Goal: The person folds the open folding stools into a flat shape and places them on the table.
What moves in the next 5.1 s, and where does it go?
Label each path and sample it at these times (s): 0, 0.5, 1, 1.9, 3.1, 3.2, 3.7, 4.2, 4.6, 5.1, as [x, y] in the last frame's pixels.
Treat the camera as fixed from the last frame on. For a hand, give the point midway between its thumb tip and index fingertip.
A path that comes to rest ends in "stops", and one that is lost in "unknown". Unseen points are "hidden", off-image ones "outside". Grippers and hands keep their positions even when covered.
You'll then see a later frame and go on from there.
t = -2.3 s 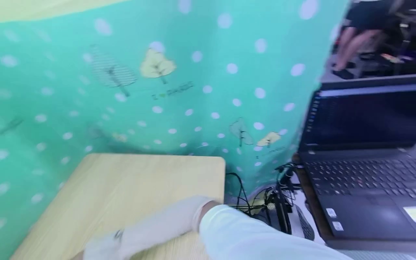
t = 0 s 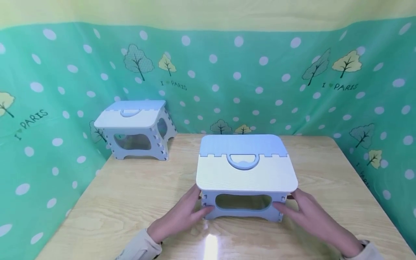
blue and white folding stool: [245, 176] [245, 177] [246, 180] [246, 183] [245, 184] [245, 183] [244, 184] [245, 185] stops
left hand: [208, 195] [211, 199] [210, 203] [211, 203] [211, 205] stops
right hand: [275, 193] [270, 200] [269, 202] [270, 203] [268, 203] stops

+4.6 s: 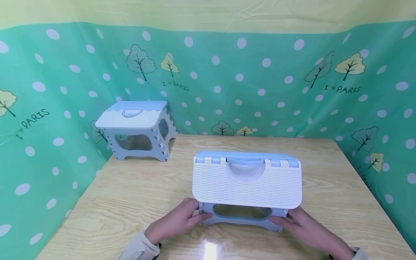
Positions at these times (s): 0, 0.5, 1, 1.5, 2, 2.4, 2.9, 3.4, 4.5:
left hand: [212, 209] [211, 209] [209, 208] [209, 208] [209, 208] [209, 208] [206, 212] [203, 201] [205, 204]

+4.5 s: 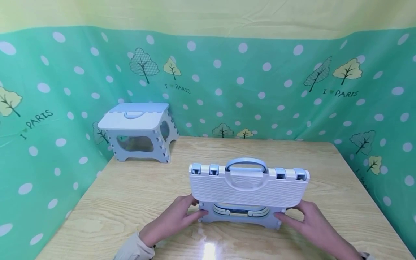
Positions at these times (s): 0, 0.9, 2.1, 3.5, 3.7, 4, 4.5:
blue and white folding stool: [246, 194] [258, 210] [275, 220] [277, 223] stops
blue and white folding stool: [138, 131] [138, 131] [138, 131] [172, 178] [180, 190] [186, 206] [186, 207]
left hand: [206, 204] [224, 234] [174, 182] [179, 215] [191, 235] [203, 256] unknown
right hand: [275, 206] [288, 222] [283, 223] [263, 220] [263, 220] [257, 221] [234, 225]

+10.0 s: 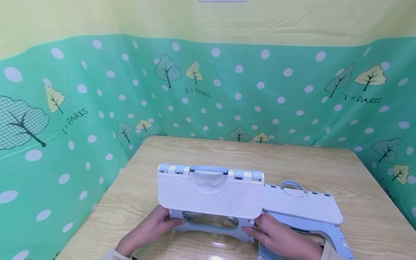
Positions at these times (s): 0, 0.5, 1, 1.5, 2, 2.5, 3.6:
left hand: [183, 214] [182, 214] [183, 212] [170, 209] [175, 210] [176, 210] [181, 211]
right hand: [236, 222] [236, 223] [237, 222] [246, 214] stops

